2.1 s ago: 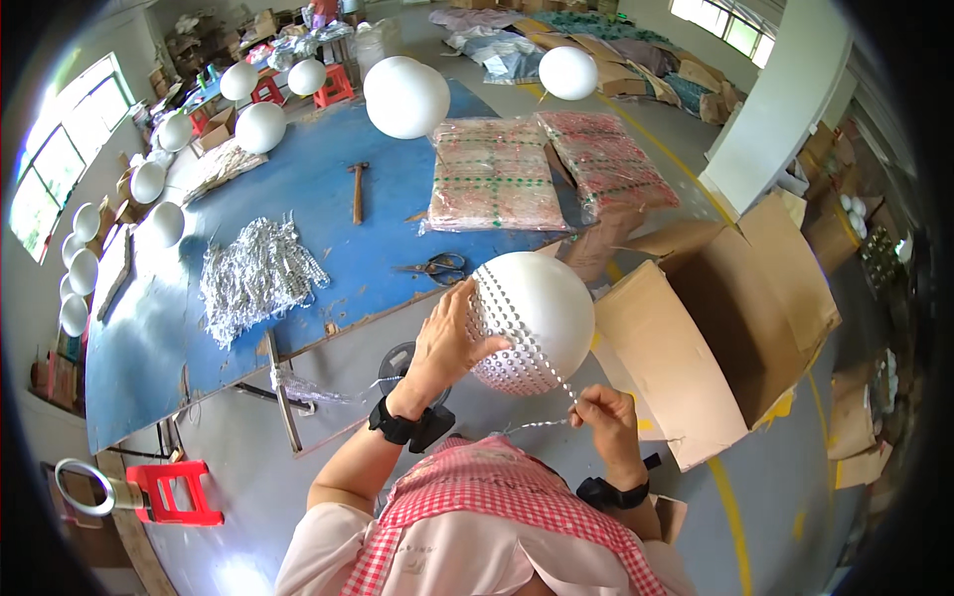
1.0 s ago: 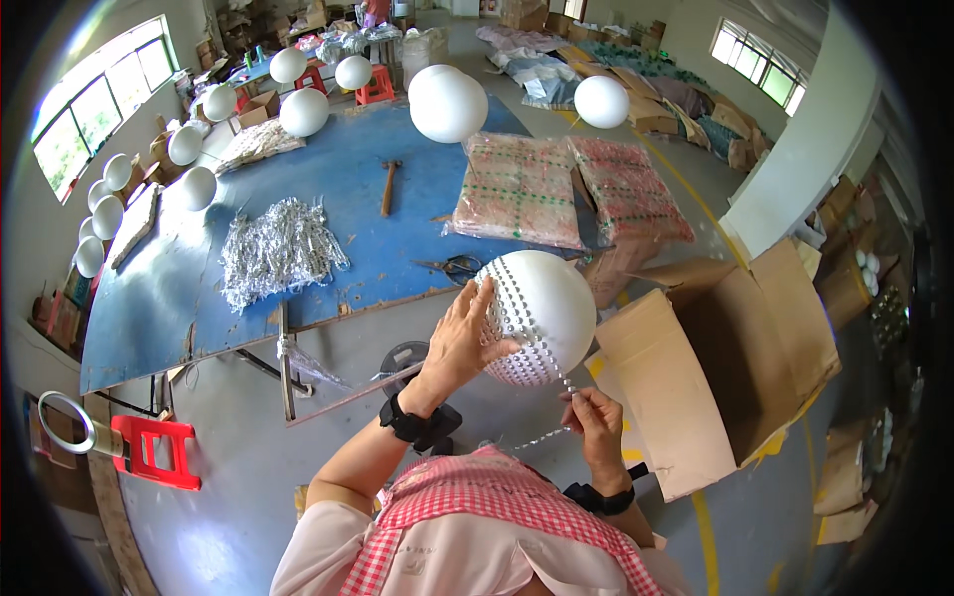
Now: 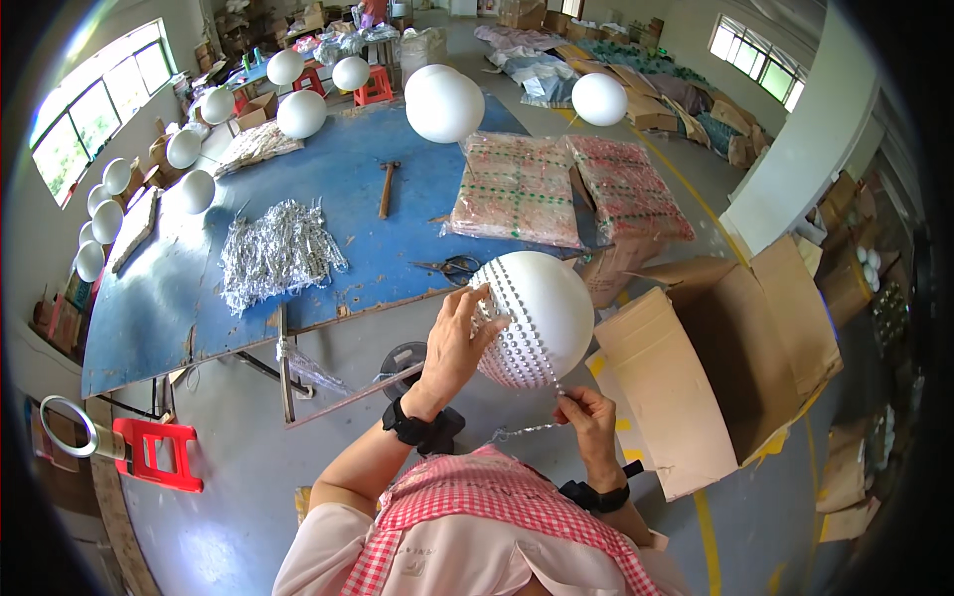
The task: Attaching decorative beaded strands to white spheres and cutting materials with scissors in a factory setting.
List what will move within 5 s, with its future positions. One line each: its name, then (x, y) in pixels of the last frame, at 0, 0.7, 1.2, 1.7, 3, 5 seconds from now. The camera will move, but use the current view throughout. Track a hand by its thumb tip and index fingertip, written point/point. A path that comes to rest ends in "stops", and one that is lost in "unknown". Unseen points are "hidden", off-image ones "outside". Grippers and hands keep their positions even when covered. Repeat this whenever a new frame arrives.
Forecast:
silver beaded strand: (559, 390) (576, 400) (561, 404) (554, 395) (580, 396) (560, 393)
left hand: (509, 333)/(478, 286) (518, 330)/(473, 273) (520, 323)/(482, 273) (517, 327)/(507, 284) (523, 339)/(504, 283) (520, 318)/(502, 272)
right hand: (562, 399)/(557, 397) (571, 415)/(561, 410) (563, 428)/(560, 414) (559, 405)/(551, 400) (577, 412)/(575, 393) (566, 406)/(566, 398)

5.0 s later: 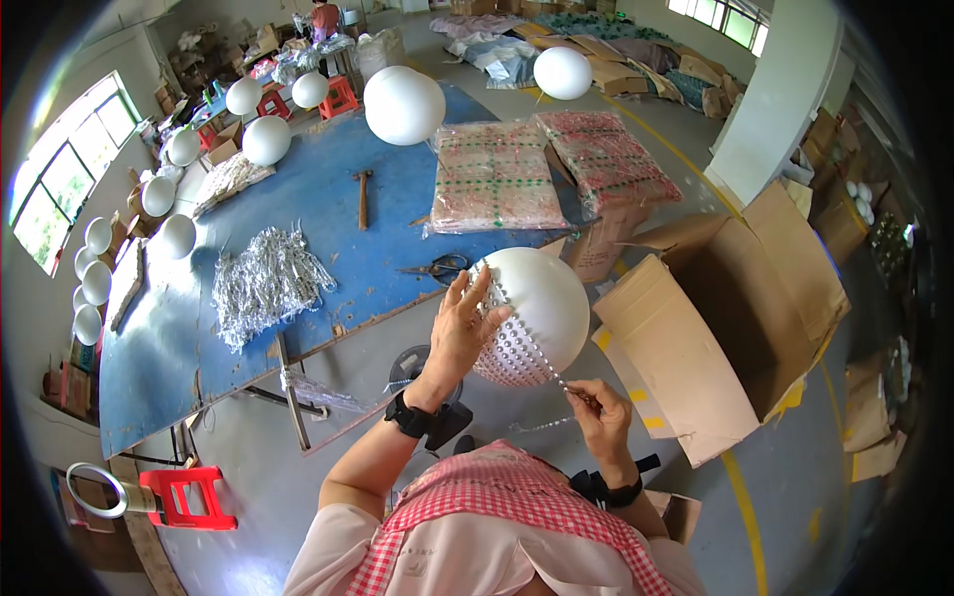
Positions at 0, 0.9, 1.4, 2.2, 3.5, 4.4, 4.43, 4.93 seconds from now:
left hand: (510, 315)/(485, 270) (506, 311)/(472, 264) (517, 319)/(469, 264) (503, 314)/(459, 262) (504, 303)/(454, 254) (492, 295)/(461, 259) (495, 297)/(462, 258) (514, 311)/(468, 262)
right hand: (572, 397)/(571, 389) (564, 384)/(564, 374) (552, 402)/(555, 393) (562, 394)/(554, 390) (569, 391)/(566, 386) (569, 379)/(572, 373) (569, 378)/(572, 374) (576, 398)/(578, 388)

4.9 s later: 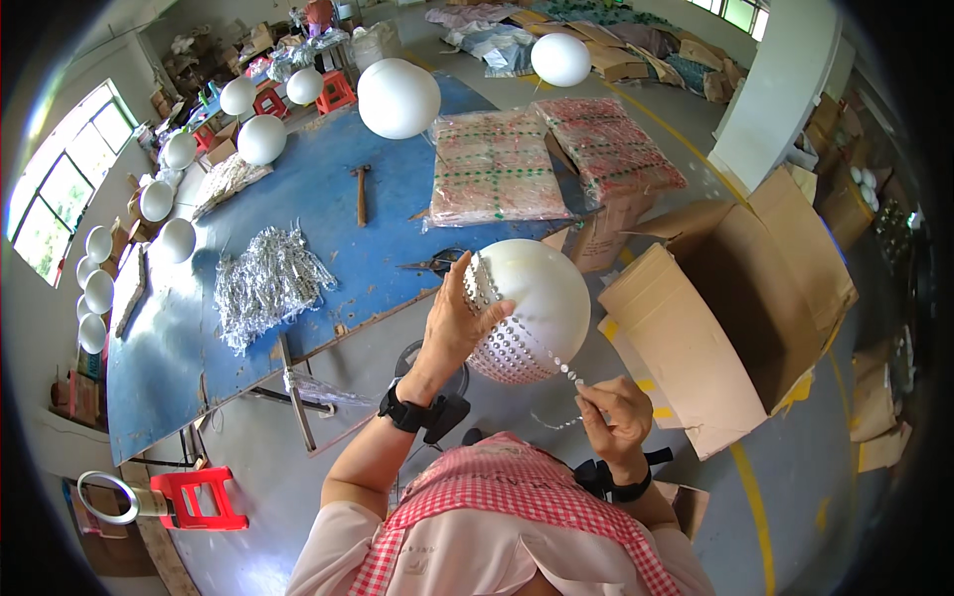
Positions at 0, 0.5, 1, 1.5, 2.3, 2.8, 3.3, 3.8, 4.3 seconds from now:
silver beaded strand: (575, 380) (580, 372) (558, 383) (564, 375) (561, 384) (567, 410) (550, 387) (533, 379) (533, 377)
left hand: (515, 310)/(467, 259) (510, 303)/(465, 259) (507, 301)/(462, 255) (504, 307)/(458, 249) (530, 357)/(517, 278) (531, 363)/(522, 287) (532, 362)/(522, 292) (532, 368)/(525, 301) (525, 372)/(526, 320)
right hand: (580, 400)/(581, 390) (590, 384)/(591, 370) (574, 393)/(569, 384) (567, 385)/(570, 380) (567, 400)/(567, 388) (573, 433)/(571, 418) (554, 396)/(549, 394) (543, 386)/(534, 385) (543, 376)/(532, 376)

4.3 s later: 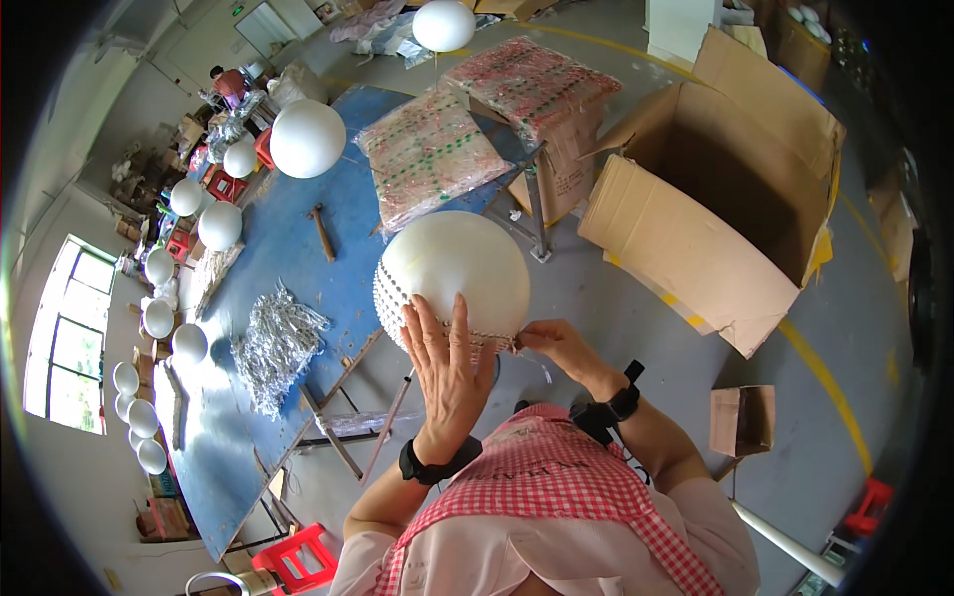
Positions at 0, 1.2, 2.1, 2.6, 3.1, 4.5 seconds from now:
silver beaded strand: (514, 343) (529, 337) (511, 342) (528, 340) (527, 335) (530, 321)
left hand: (488, 346)/(457, 298) (492, 346)/(456, 297) (496, 351)/(465, 305) (497, 347)/(448, 295) (480, 340)/(422, 285) (441, 314)/(381, 278)
right hand: (523, 339)/(515, 342) (539, 340)/(530, 346) (517, 338)/(504, 344) (539, 344)/(532, 343) (537, 342)/(533, 337) (539, 325)/(537, 323)

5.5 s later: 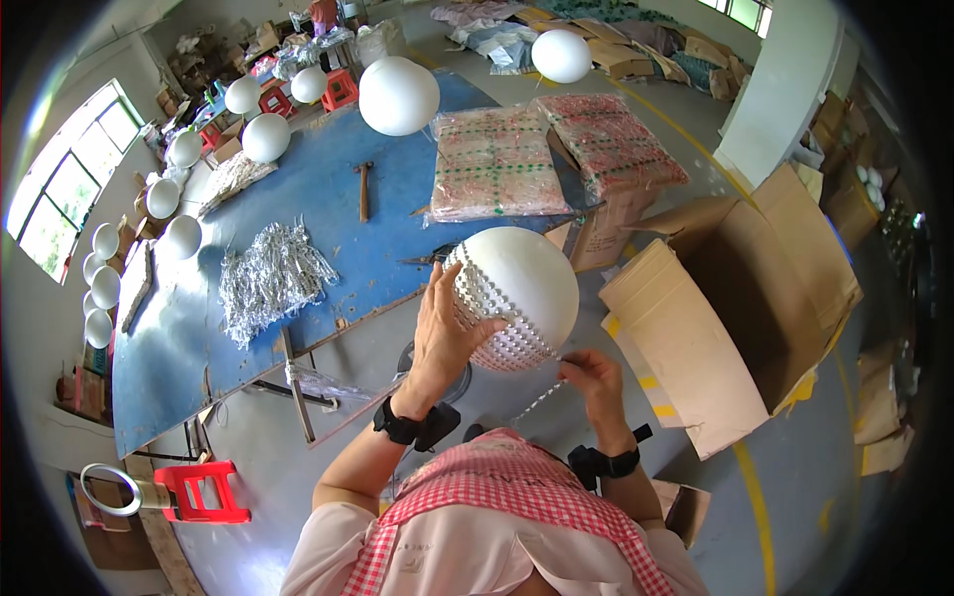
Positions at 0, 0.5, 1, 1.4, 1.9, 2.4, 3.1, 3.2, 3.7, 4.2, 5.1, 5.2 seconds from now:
silver beaded strand: (559, 361) (565, 368) (565, 362) (566, 364) (564, 375) (574, 368) (571, 379) (570, 377) (568, 366) (577, 390) stops
left hand: (503, 328)/(454, 264) (501, 327)/(453, 265) (485, 308)/(448, 274) (493, 311)/(448, 266) (504, 320)/(457, 270) (493, 308)/(465, 266) (483, 294)/(460, 270) (482, 294)/(459, 272) (490, 298)/(450, 258) (507, 312)/(471, 255) (505, 293)/(489, 243) (506, 292)/(489, 243)
right hand: (564, 369)/(562, 365) (572, 376)/(572, 376) (573, 371)/(570, 367) (572, 374)/(569, 369) (570, 388)/(567, 385) (573, 376)/(570, 375) (576, 390)/(574, 395) (572, 387)/(568, 391) (573, 376)/(570, 373) (586, 397)/(580, 400) (586, 395)/(578, 389) (586, 394)/(579, 388)

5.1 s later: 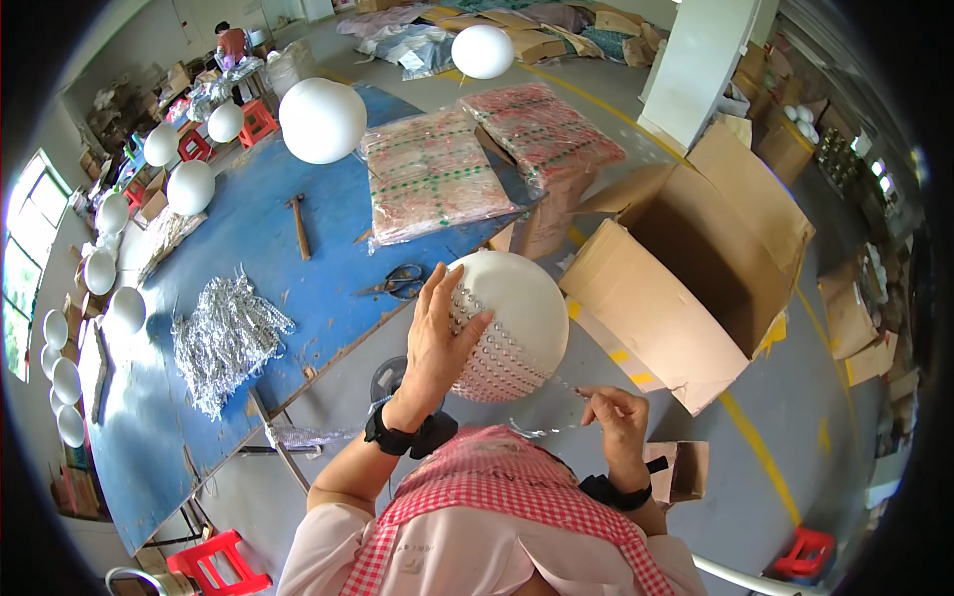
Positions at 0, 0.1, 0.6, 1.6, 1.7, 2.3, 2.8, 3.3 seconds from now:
silver beaded strand: (575, 392) (575, 390) (572, 385) (549, 373) (549, 375) (548, 386) (544, 392) (555, 382)
left hand: (487, 317)/(459, 268) (486, 316)/(459, 268) (490, 329)/(461, 260) (470, 305)/(446, 259) (468, 306)/(442, 258) (483, 337)/(444, 268) (480, 336)/(449, 268) (483, 330)/(453, 267)
right hand: (590, 398)/(579, 394) (588, 397)/(580, 392) (573, 394)/(564, 394) (552, 376)/(553, 378) (552, 378)/(552, 380) (553, 391)/(549, 394) (549, 397)/(542, 398) (563, 395)/(564, 388)

